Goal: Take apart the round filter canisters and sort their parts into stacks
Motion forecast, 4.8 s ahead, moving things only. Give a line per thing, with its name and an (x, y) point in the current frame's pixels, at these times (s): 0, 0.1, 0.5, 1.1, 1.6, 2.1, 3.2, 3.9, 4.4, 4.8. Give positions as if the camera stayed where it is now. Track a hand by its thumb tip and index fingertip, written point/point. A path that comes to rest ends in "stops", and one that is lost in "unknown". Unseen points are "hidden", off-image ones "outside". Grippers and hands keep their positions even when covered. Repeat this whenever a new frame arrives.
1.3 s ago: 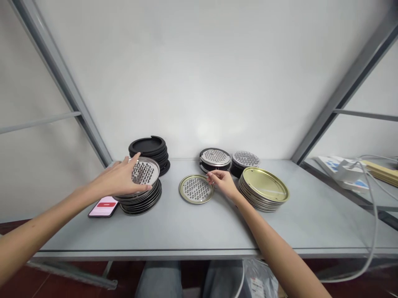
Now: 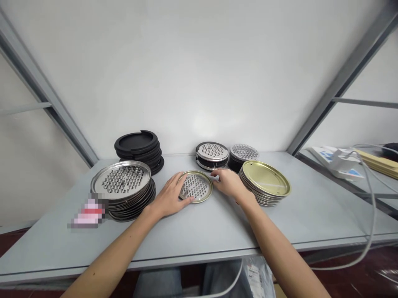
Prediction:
gold lid with perforated silver insert: (195, 187) (195, 187) (195, 187) (194, 189) (198, 202) (200, 198) stops
left hand: (192, 199)/(188, 175) (189, 194)/(184, 173) (183, 192)/(183, 173) (178, 187)/(182, 176) (188, 189)/(188, 184) (194, 199)/(191, 183) (201, 214)/(196, 185) (201, 212)/(196, 185) (197, 210)/(198, 185) (195, 209)/(197, 185)
right hand: (216, 180)/(211, 176) (216, 182)/(213, 178) (216, 183)/(215, 182) (214, 177)/(212, 176) (201, 181)/(199, 181) (201, 181)/(197, 181) (204, 182)/(204, 183) (204, 180)/(204, 182) stops

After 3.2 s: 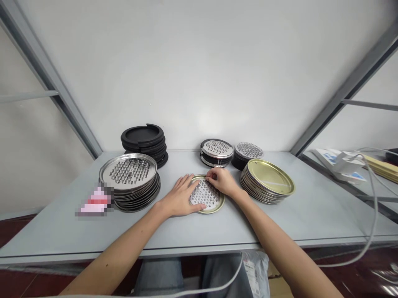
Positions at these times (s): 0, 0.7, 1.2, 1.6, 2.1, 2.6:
gold lid with perforated silver insert: (205, 195) (205, 195) (206, 193) (205, 193) (202, 191) (199, 189)
left hand: (205, 209)/(200, 180) (205, 207)/(200, 181) (202, 204)/(202, 181) (199, 204)/(201, 181) (196, 201)/(194, 176) (196, 199)/(192, 178)
right hand: (208, 178)/(208, 179) (208, 176)/(207, 178) (208, 176)/(208, 177) (208, 175)/(208, 177) (216, 169)/(215, 170) (214, 172)/(212, 173)

